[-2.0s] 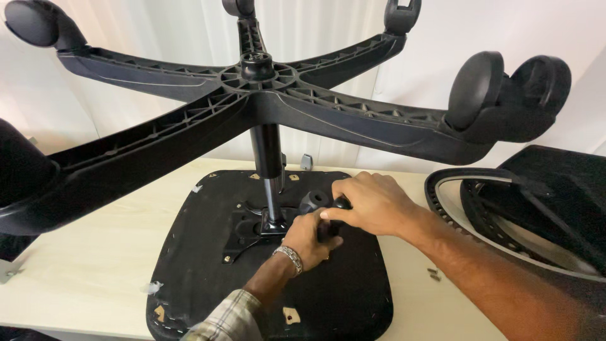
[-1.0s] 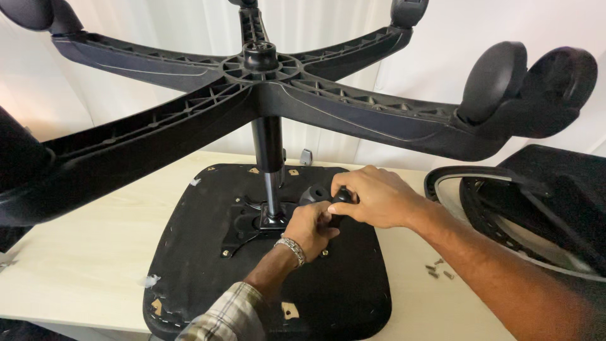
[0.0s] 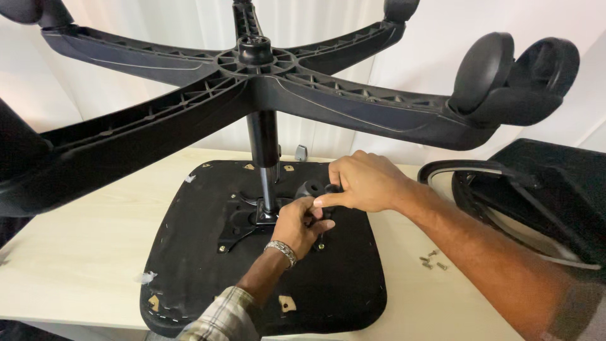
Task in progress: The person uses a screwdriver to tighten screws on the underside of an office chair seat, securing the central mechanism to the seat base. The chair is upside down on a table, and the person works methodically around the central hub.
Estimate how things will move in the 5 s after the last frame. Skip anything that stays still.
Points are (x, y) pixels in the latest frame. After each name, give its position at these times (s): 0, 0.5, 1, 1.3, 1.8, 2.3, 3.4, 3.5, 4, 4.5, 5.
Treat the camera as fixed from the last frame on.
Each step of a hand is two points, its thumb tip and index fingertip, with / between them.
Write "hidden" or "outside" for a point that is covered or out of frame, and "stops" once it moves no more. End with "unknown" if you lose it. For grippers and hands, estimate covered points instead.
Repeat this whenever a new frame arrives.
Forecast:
black-handled screwdriver: (329, 201) (325, 203) (325, 202) (324, 202) (325, 203) (329, 202) (327, 209) (332, 208) (331, 210) (329, 210) (322, 213)
left hand: (332, 225)/(316, 216) (332, 221)/(314, 217) (328, 224)/(316, 217) (329, 226)/(313, 217) (330, 227)/(314, 223) (332, 229)/(324, 217) (333, 227)/(316, 220) (332, 228)/(315, 223) (297, 237)/(287, 234) (247, 282)/(204, 244) (250, 283)/(205, 243)
right hand: (323, 207)/(343, 187) (316, 204)/(332, 189) (318, 203)/(329, 185) (319, 205)/(328, 190) (317, 210)/(328, 191) (318, 212)/(336, 191) (318, 197)/(343, 192) (320, 194)/(351, 196) (331, 206)/(326, 197) (327, 206)/(324, 195) (310, 205)/(331, 196)

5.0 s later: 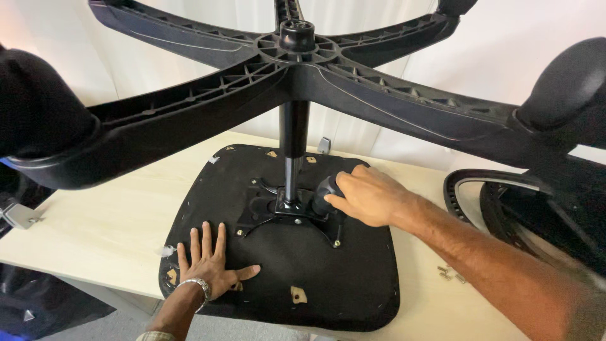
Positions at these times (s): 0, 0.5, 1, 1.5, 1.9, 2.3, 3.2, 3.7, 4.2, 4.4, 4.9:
black-handled screwdriver: (342, 207) (345, 210) (356, 222) (346, 220) (350, 214) (355, 209) (365, 218) (360, 216) (368, 223) (373, 229) (370, 223)
right hand: (330, 198)/(352, 191) (338, 202)/(364, 200) (362, 229)/(356, 217) (348, 216)/(354, 212) (356, 220)/(352, 203) (361, 212)/(366, 199) (363, 219)/(373, 207) (360, 219)/(365, 209) (367, 219)/(393, 226) (371, 228)/(394, 235) (372, 227)/(384, 220)

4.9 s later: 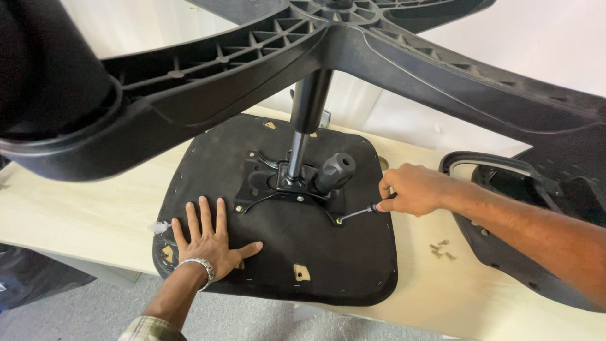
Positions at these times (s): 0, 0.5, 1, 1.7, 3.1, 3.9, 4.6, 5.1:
black-handled screwdriver: (377, 207) (371, 205) (362, 205) (361, 207) (284, 200) (254, 202) stops
left hand: (263, 245)/(220, 202) (262, 246)/(220, 201) (262, 243)/(218, 201) (262, 248)/(219, 204) (187, 70)/(206, 78) (224, 236)/(216, 207) (228, 237)/(221, 205) (228, 236)/(221, 206)
right hand: (380, 210)/(392, 204) (374, 208)/(386, 199) (367, 210)/(378, 200) (365, 204)/(384, 202) (295, 203)/(302, 189) (270, 204)/(276, 197) (274, 200)/(281, 199) (271, 205)/(277, 199)

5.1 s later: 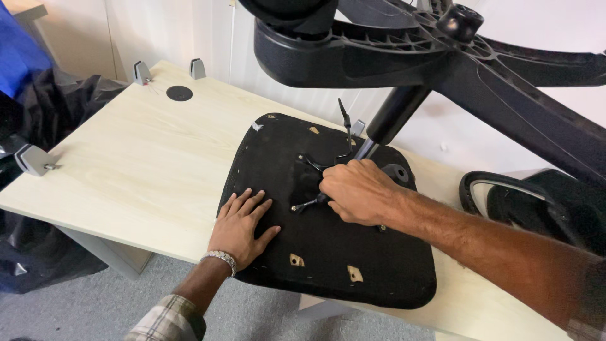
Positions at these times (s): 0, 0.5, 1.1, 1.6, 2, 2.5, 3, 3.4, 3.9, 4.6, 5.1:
black-handled screwdriver: (322, 198) (319, 201) (316, 190) (320, 181) (321, 185) (319, 180) (331, 174) (323, 175) (321, 177) (315, 188) (315, 182)
right hand: (335, 202)/(342, 198) (334, 201)/(339, 200) (326, 189)/(332, 180) (326, 182)/(325, 171) (331, 173)/(339, 148) (318, 171)/(342, 168) (339, 173)/(332, 157) (329, 176)/(323, 159) (325, 180)/(320, 164) (305, 184)/(330, 178) (308, 175)/(337, 169)

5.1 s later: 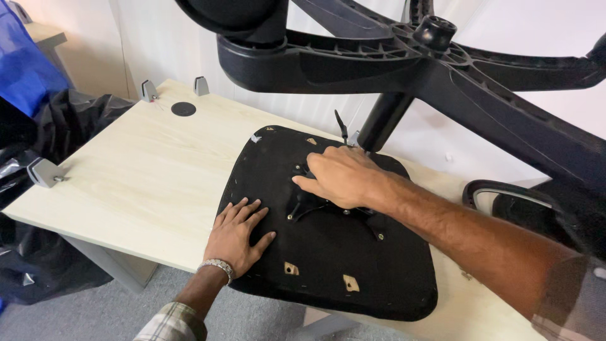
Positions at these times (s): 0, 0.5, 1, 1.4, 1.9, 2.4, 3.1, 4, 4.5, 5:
black-handled screwdriver: (308, 189) (310, 188) (323, 187) (325, 183) (311, 183) (309, 181) (301, 181) (318, 173) (323, 183) (326, 182)
right hand: (301, 182)/(330, 176) (308, 175)/(328, 170) (322, 181)/(342, 182) (329, 177)/(336, 168) (304, 154)/(330, 164) (303, 158)/(336, 178) (295, 166)/(315, 162) (306, 165)/(307, 172) (312, 174)/(338, 185) (324, 183)/(330, 173)

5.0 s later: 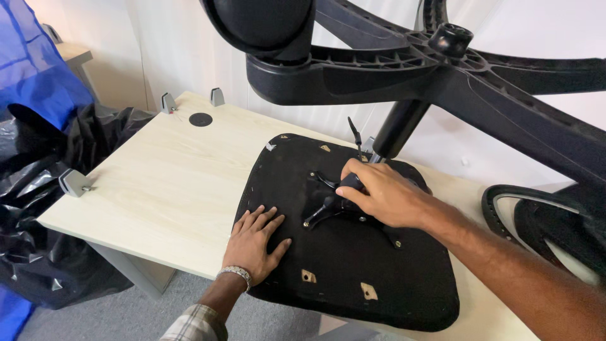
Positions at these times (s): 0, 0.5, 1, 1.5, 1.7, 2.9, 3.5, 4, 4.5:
black-handled screwdriver: (342, 190) (328, 202) (328, 191) (327, 189) (326, 189) (321, 190) (322, 192) stops
right hand: (340, 191)/(346, 181) (322, 203)/(344, 197) (326, 186)/(338, 181) (326, 185)/(332, 172) (315, 171)/(340, 172) (319, 194)/(321, 183) (322, 200)/(321, 187) stops

